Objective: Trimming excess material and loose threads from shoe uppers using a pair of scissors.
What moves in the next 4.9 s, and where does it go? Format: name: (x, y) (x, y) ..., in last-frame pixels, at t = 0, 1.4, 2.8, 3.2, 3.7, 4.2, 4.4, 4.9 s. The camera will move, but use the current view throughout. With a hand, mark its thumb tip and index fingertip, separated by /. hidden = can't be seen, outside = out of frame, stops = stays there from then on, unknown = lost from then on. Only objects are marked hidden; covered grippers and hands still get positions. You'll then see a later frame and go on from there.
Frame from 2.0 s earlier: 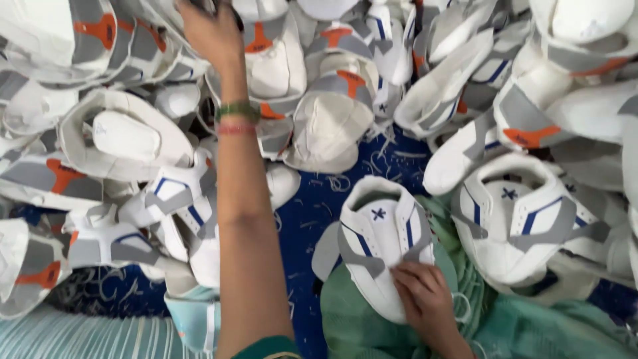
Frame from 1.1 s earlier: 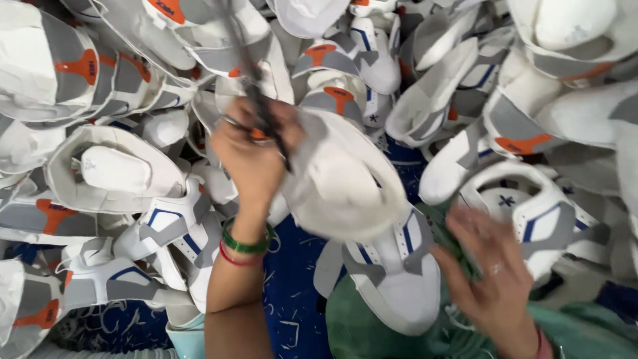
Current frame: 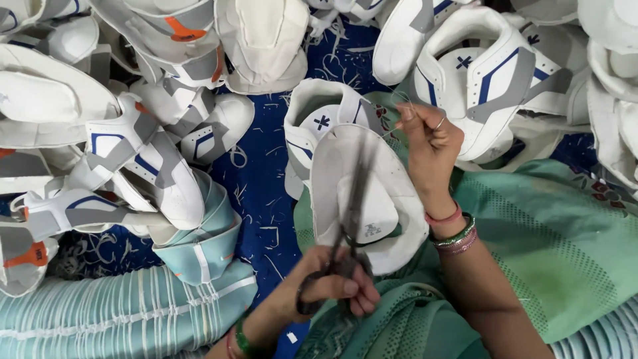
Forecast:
large metal scissors: (347, 234) (282, 151) (223, 17) (232, 94) (263, 140) (297, 188) (293, 181) (277, 174)
white shoe upper with grey, blue and orange trim: (319, 120) (319, 120) (319, 120) (319, 120) (330, 136) (337, 140) stops
white shoe upper with grey, blue and orange trim: (367, 199) (412, 132) (312, 59) hidden hidden hidden hidden hidden
left hand: (351, 281)/(356, 276) (291, 211)/(322, 191) (219, 52)/(235, 29) (264, 99)/(249, 89) (293, 172)/(268, 147) (257, 199)/(262, 181) (257, 205)/(260, 192) (269, 209)/(263, 193)
right hand: (406, 112)/(399, 108) (444, 185)/(445, 173) (495, 156)/(499, 151) (387, 165)/(382, 155) (355, 170)/(348, 167) (369, 156)/(372, 155) (457, 118)/(459, 119) (343, 160)/(339, 142)

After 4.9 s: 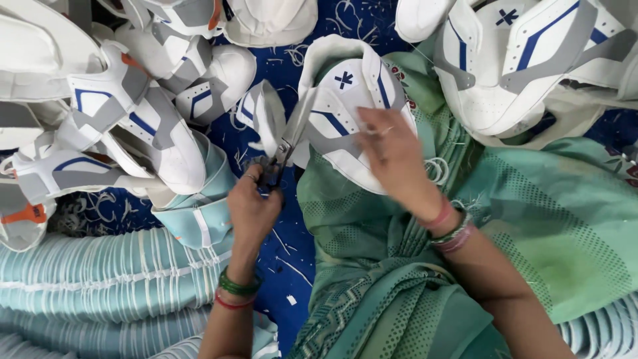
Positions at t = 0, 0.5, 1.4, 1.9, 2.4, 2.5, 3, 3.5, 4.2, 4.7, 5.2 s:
large metal scissors: (284, 150) (275, 134) (234, 132) (283, 167) (280, 170) (278, 168) (285, 169) (267, 95) (342, 102) (361, 83) (423, 185)
white shoe upper with grey, blue and orange trim: (354, 110) (378, 79) (361, 110) (363, 108) (364, 107) (364, 107) (365, 106) (379, 99) (459, 104) (450, 114) (561, 69)
left hand: (274, 187)/(268, 170) (314, 169)/(296, 152) (279, 178)/(263, 160) (245, 183)/(243, 172) (247, 202)/(246, 183) (245, 202)/(243, 183) (244, 187)/(245, 173) (319, 129)/(304, 121) (392, 168)/(367, 154) (397, 154)/(384, 133) (381, 205)/(388, 172)
right hand: (358, 139)/(356, 119) (398, 123)/(410, 105) (342, 150)/(337, 145) (349, 126)/(350, 128) (357, 156)/(345, 143) (356, 154)/(348, 149) (352, 136)/(351, 135) (407, 271)/(388, 268) (543, 140)/(501, 100) (597, 110)/(513, 79) outside

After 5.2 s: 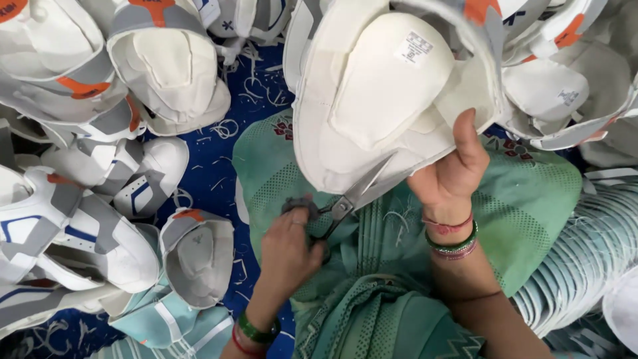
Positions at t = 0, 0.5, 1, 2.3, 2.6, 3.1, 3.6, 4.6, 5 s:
large metal scissors: (342, 206) (341, 202) (336, 197) (349, 205) (346, 208) (356, 206) (252, 168) (253, 179) (330, 198)
white shoe upper with grey, blue and orange trim: (394, 90) (398, 94) (397, 101) (396, 99) (401, 100) (385, 106) (360, 120) (376, 122) (344, 158)
left hand: (315, 236)/(308, 205) (318, 236)/(310, 210) (305, 227)/(302, 201) (314, 230)/(314, 205) (314, 231)/(315, 210) (326, 233)/(326, 217) (310, 199)/(292, 189) (319, 230)/(305, 195) (350, 226)/(338, 200)
right hand: (469, 112)/(437, 74) (464, 145)/(437, 104) (472, 140)/(439, 99) (471, 141)/(444, 102) (470, 140)/(443, 103) (456, 143)/(432, 106) (449, 151)/(406, 118) (377, 192)/(379, 166) (421, 187)/(390, 159)

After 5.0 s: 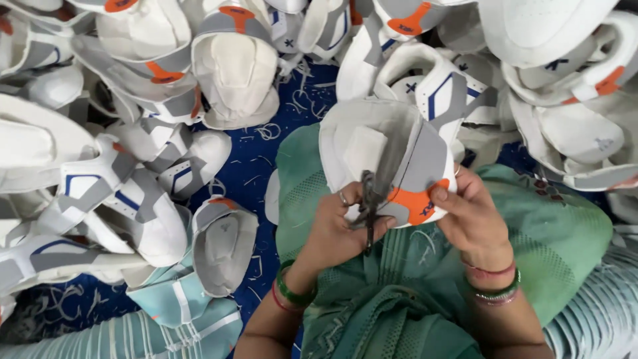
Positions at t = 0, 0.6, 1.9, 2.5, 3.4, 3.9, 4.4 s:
large metal scissors: (371, 194) (332, 201) (173, 129) (213, 130) (335, 120) (345, 128) (343, 150)
white shoe upper with grey, blue and orange trim: (389, 162) (429, 122) (260, 111) hidden hidden hidden hidden
white shoe upper with grey, blue and orange trim: (434, 85) (434, 85) (434, 85) (434, 85) (434, 85) (437, 101) (583, 139)
left hand: (386, 223)/(378, 197) (349, 245)/(342, 233) (206, 138)/(207, 130) (301, 125)/(284, 119) (360, 143)/(363, 134) (379, 161)/(375, 148) (358, 184)/(362, 172)
right hand: (457, 197)/(430, 170) (425, 204)/(430, 179) (470, 248)/(460, 227) (566, 248)/(567, 230) unknown

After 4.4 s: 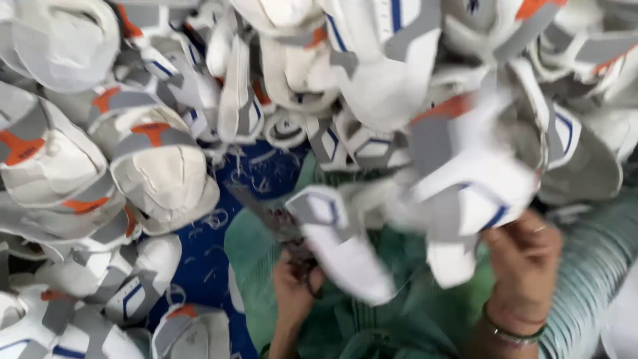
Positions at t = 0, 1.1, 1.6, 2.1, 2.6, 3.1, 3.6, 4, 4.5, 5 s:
large metal scissors: (284, 229) (204, 303) (151, 347) (243, 301) (232, 311) (215, 308) (233, 304) (232, 303) (246, 287) (213, 280)
white shoe upper with grey, blue and orange trim: (469, 189) (407, 215) (252, 232) (259, 245) (248, 244) (246, 243) (254, 239) (257, 239) (257, 239) (252, 244)
left hand: (307, 260)/(309, 244) (248, 306)/(249, 293) (208, 318)/(191, 311) (238, 340)/(224, 321) (202, 355)/(196, 331) (188, 356)/(183, 334) (197, 338)/(197, 323) (198, 341)/(198, 323) (211, 321)/(210, 309) (232, 314)/(222, 306)
right hand: (485, 231)/(488, 206) (457, 268)/(480, 254) (283, 269)/(271, 262) (304, 248)/(288, 242) (278, 261)/(273, 259) (272, 264)/(267, 257) (287, 246)/(288, 242) (299, 239)/(293, 231) (293, 244)/(293, 241) (278, 225)/(274, 202)

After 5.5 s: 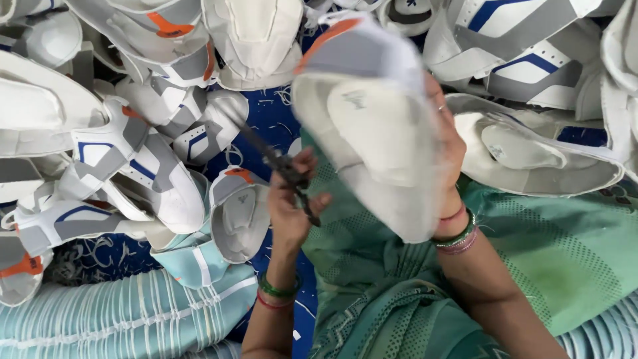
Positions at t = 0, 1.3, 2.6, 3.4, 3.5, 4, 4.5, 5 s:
large metal scissors: (279, 165) (275, 195) (264, 166) (248, 165) (246, 153) (248, 153) (283, 170) (321, 176)
white shoe upper with grey, blue and orange trim: (371, 125) (335, 129) (341, 130) (337, 128) (334, 129) (355, 138) (454, 109) (487, 93)
left hand: (328, 195)/(305, 173) (238, 222)/(237, 205) (298, 191)/(281, 181) (287, 199)/(264, 181) (296, 177)/(275, 162) (305, 184)/(291, 173) (315, 194)/(303, 181) (322, 208)/(312, 187)
right hand: (394, 131)/(401, 100) (338, 143)/(337, 144) (345, 166)/(340, 162) (340, 168)/(336, 167) (343, 221)/(335, 219) (397, 172)/(400, 177) (467, 156)/(433, 107) (489, 146)/(468, 89)

